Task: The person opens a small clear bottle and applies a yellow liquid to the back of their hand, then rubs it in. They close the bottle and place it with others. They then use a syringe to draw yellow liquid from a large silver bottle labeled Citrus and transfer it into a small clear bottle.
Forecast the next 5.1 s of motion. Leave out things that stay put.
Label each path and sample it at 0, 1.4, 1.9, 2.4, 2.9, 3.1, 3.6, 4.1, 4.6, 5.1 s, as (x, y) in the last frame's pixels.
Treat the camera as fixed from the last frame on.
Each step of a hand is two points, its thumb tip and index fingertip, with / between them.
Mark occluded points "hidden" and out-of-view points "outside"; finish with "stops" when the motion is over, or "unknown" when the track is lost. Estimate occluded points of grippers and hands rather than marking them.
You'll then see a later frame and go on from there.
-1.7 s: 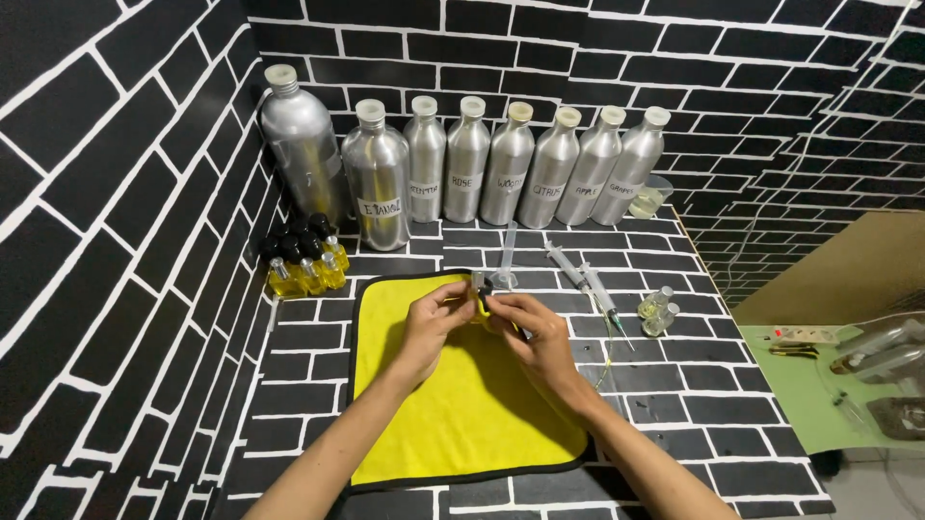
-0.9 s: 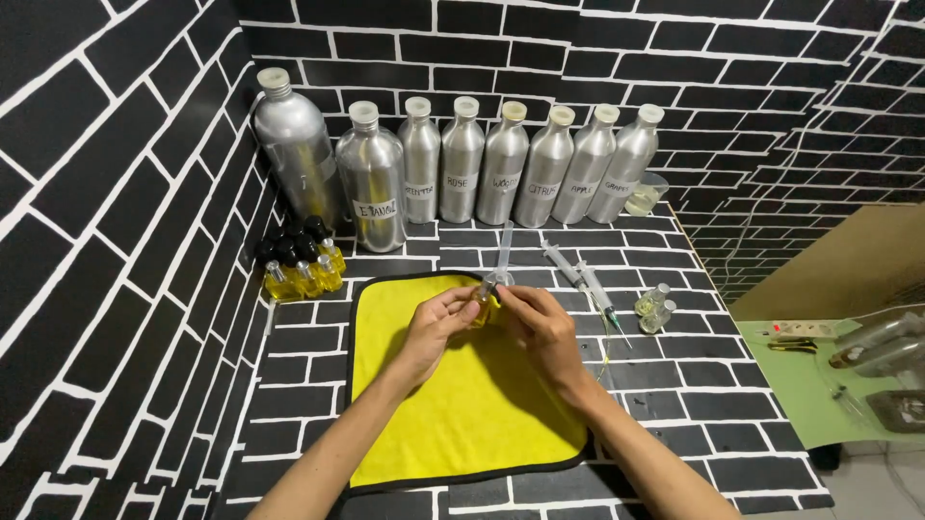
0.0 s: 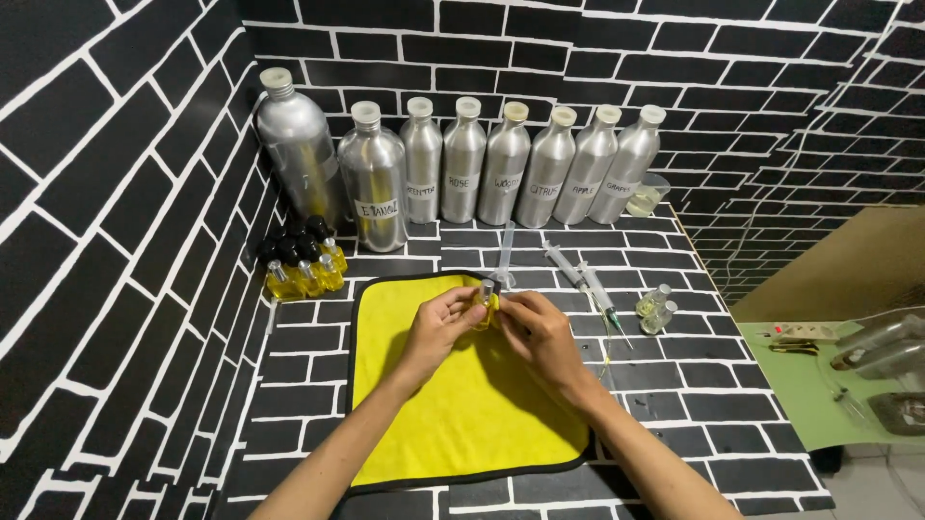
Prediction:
small yellow perfume bottle with silver top: (484, 302) hidden hidden (345, 264) stops
clear graduated cylinder: (506, 254) (506, 254) (506, 254) (506, 254) (507, 239) (515, 220) (514, 234) stops
syringe with green needle: (598, 292) (598, 292) (598, 292) (598, 292) (598, 292) (597, 287) (593, 278) (590, 270) (609, 271) (514, 294)
left hand: (488, 308)/(488, 290) (361, 268)/(353, 249) (354, 270)/(349, 243) (480, 357)/(484, 327) (468, 364)/(474, 320) (467, 365)/(475, 321) (469, 366)/(474, 319) (471, 363)/(473, 316) (468, 348)/(469, 303) (491, 323)/(490, 277)
right hand: (498, 314)/(493, 306) (551, 320)/(553, 279) (550, 318)/(552, 285) (516, 251)/(526, 260) (494, 252)/(510, 263) (502, 232)/(516, 228) (515, 252)/(526, 231) (575, 278)/(586, 272) (599, 243)/(603, 233) (538, 294)/(546, 279)

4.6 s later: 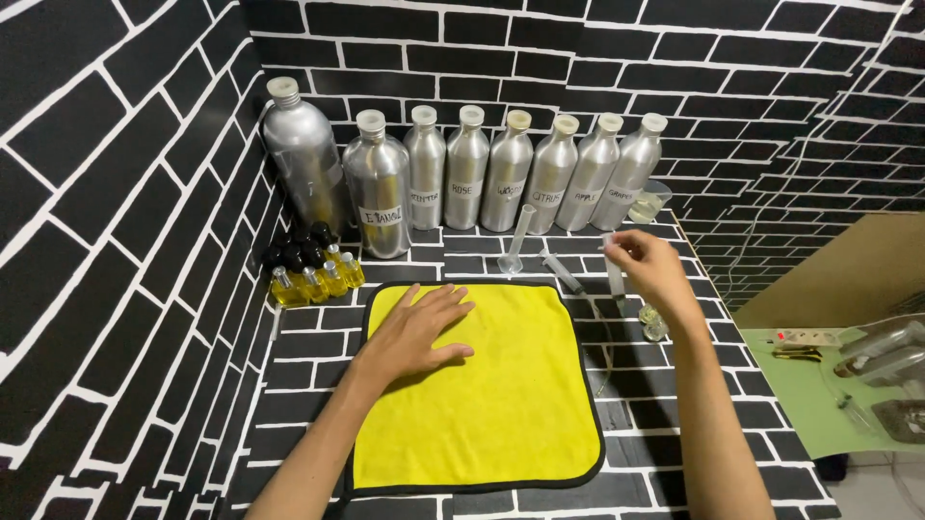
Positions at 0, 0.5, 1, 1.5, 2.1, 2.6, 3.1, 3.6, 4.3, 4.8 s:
syringe with green needle: (616, 277) (523, 300) (506, 319) (510, 335) (510, 340) (512, 345) (514, 341) (511, 341) (514, 344) (605, 262)
left hand: (474, 354)/(474, 309) (497, 329)/(496, 283) (492, 329)/(494, 314) (501, 338)/(494, 333) (502, 344)/(491, 340) (512, 353)/(498, 346) (511, 350)/(496, 345) (507, 350)/(491, 341) (517, 356)/(502, 342) (484, 351)/(484, 301)
right hand: (604, 249)/(607, 240) (544, 299)/(552, 285) (525, 331)/(525, 322) (542, 353)/(557, 345) (541, 360)/(555, 351) (529, 363)/(545, 356) (551, 356)/(567, 348) (554, 367)/(569, 358) (524, 360)/(530, 350) (607, 276)/(621, 280)

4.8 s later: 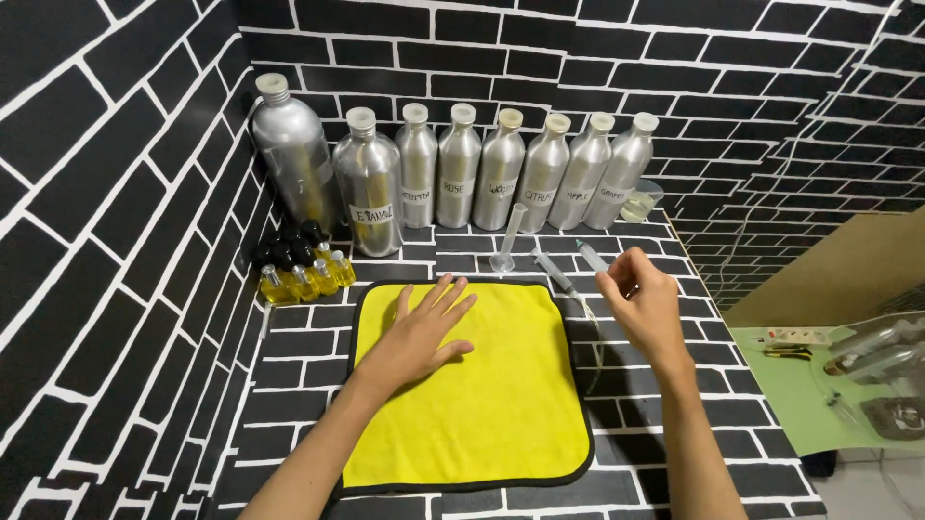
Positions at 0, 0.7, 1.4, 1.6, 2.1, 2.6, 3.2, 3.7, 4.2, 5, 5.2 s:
clear graduated cylinder: (509, 238) (509, 238) (511, 238) (513, 238) (501, 286) stops
syringe with green needle: (596, 261) (592, 286) stops
small clear glass bottle: (641, 307) (641, 307) (641, 307) (641, 307) (641, 307) (641, 307) (641, 307) (647, 306) (517, 341) (492, 331) (491, 328)
small silver screw cap: (656, 296) (656, 296) (656, 296) (656, 296) (656, 296) (656, 296) (656, 296) (598, 313) (544, 330) (514, 327) (514, 324)
left hand: (475, 350)/(475, 300) (469, 355)/(465, 308) (459, 345)/(455, 303) (450, 343)/(448, 304) (449, 345)/(447, 306) (462, 331)/(458, 300) (461, 330)/(459, 309) (455, 325)/(455, 311) (504, 378)/(498, 330) (489, 345)/(490, 327) (488, 344)/(486, 324)
right hand: (598, 275)/(612, 279) (594, 313)/(606, 315) (501, 260)/(523, 237) (501, 252)/(510, 246) (488, 306)/(502, 299) (552, 201)/(564, 172) (610, 230)/(621, 226) (648, 290)/(647, 288) (535, 323)/(543, 321) (509, 322)/(510, 335) (513, 326)/(508, 312)

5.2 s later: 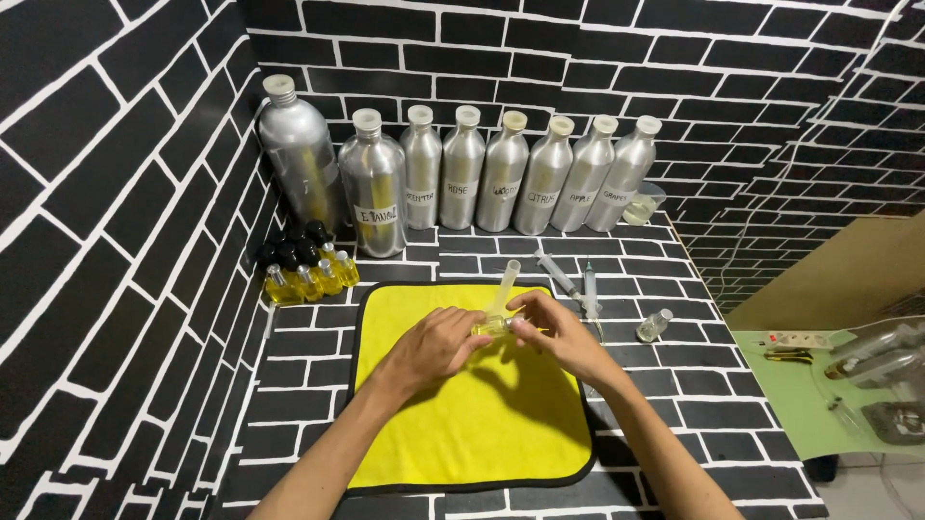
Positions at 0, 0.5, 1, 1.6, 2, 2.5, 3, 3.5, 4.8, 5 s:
clear graduated cylinder: (504, 290) (504, 290) (504, 290) (504, 290) (504, 290) (504, 290) (504, 290) (504, 290) (483, 280) (453, 281)
small clear glass bottle: (493, 326) (490, 330) (479, 321) (480, 327) (482, 333) (487, 333) (486, 334) (456, 328) (409, 307) (408, 306)
small silver screw cap: (515, 324) (515, 326) (572, 305) (576, 309) stops
tiny translucent bottle plug: hidden hidden hidden hidden (503, 327) (504, 326) (504, 328) (564, 309) (584, 333) (584, 333)
left hand: (489, 344)/(487, 324) (491, 342)/(488, 325) (477, 338)/(479, 316) (477, 341)/(479, 322) (484, 344)/(489, 323) (489, 346)/(493, 324) (486, 346)/(487, 325) (456, 340)/(460, 318) (417, 318)/(413, 299) (418, 320)/(414, 299)
right hand: (513, 326)/(509, 312) (512, 325)/(513, 327) (570, 313)/(564, 297) (563, 295)/(566, 300) (508, 326)/(516, 344) (507, 326)/(522, 346) (508, 330)/(521, 346) (569, 314)/(565, 317) (476, 301)/(484, 292) (444, 305)/(455, 296)

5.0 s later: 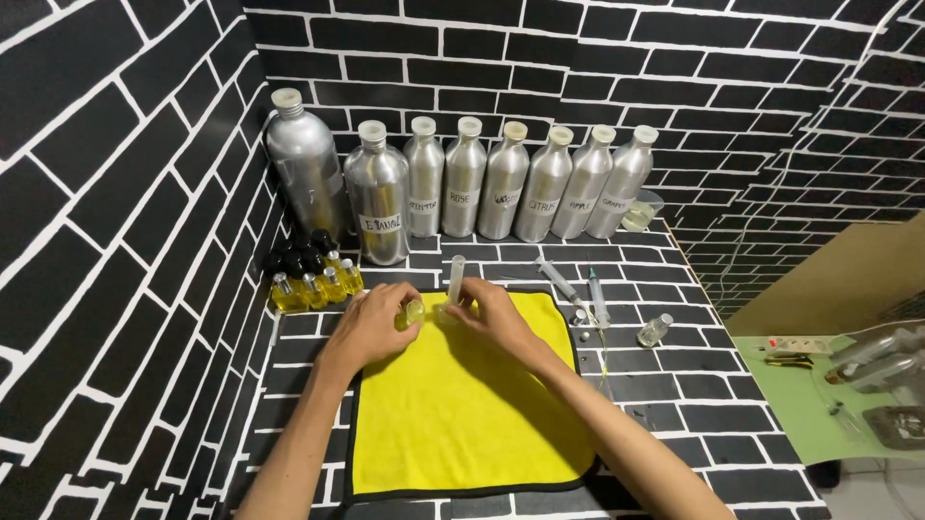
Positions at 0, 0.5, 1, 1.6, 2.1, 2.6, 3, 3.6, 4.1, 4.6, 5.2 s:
silver bottle labeled Citrus: (543, 191) (543, 191) (541, 202) (526, 266) (522, 278) stops
off-white plastic bottle stopper: (559, 134) (559, 134) (561, 155) (549, 198) (541, 223) (544, 230) (542, 228) (543, 227) (542, 225) (545, 224) (586, 208)
left hand: (419, 326)/(416, 306) (421, 317)/(411, 290) (423, 302)/(412, 287) (489, 365)/(510, 338) (504, 366)/(508, 319) (492, 358)/(510, 315) stops
right hand: (446, 311)/(456, 302) (532, 198)/(543, 159) (548, 164)/(564, 161) (536, 206)/(565, 184) (531, 229)/(543, 209) (573, 215)/(532, 216) (571, 221)/(536, 207) (575, 220)/(529, 205) (549, 222)/(534, 211) (567, 214)/(529, 208) (612, 200)/(582, 192)

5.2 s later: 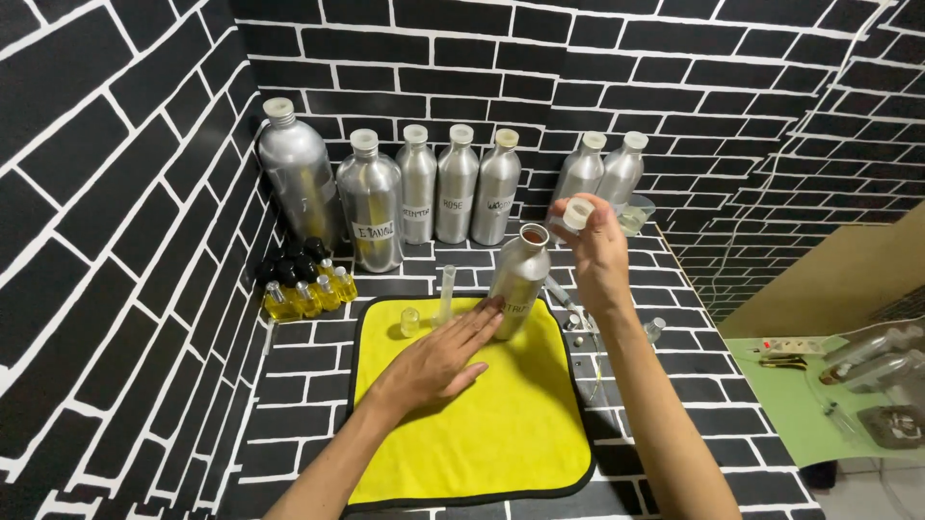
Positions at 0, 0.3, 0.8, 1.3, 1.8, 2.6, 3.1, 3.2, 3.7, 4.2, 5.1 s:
syringe with long thin tube: (558, 292) (558, 292) (584, 260) (617, 222) (659, 173) (704, 157) (575, 188) (570, 191) (564, 189) (557, 174) (563, 170)
off-white plastic bottle stopper: (577, 214) (565, 283) (544, 325) stops
left hand: (488, 370)/(505, 317) (483, 365)/(501, 319) (479, 352)/(500, 322) (480, 358)/(505, 316) (483, 363)/(505, 316) (484, 363)/(505, 317) (483, 364)/(504, 315) (482, 364)/(505, 315) (478, 366)/(504, 315) stops
right hand: (603, 206)/(574, 197) (552, 303)/(562, 274) (532, 332)/(543, 309) (543, 275)/(546, 268) (677, 154)/(686, 138) (722, 166)/(752, 144) (587, 174)/(570, 181) (583, 172)/(562, 188) (577, 170)/(550, 193) (568, 158)/(537, 187) (581, 143)/(550, 196)

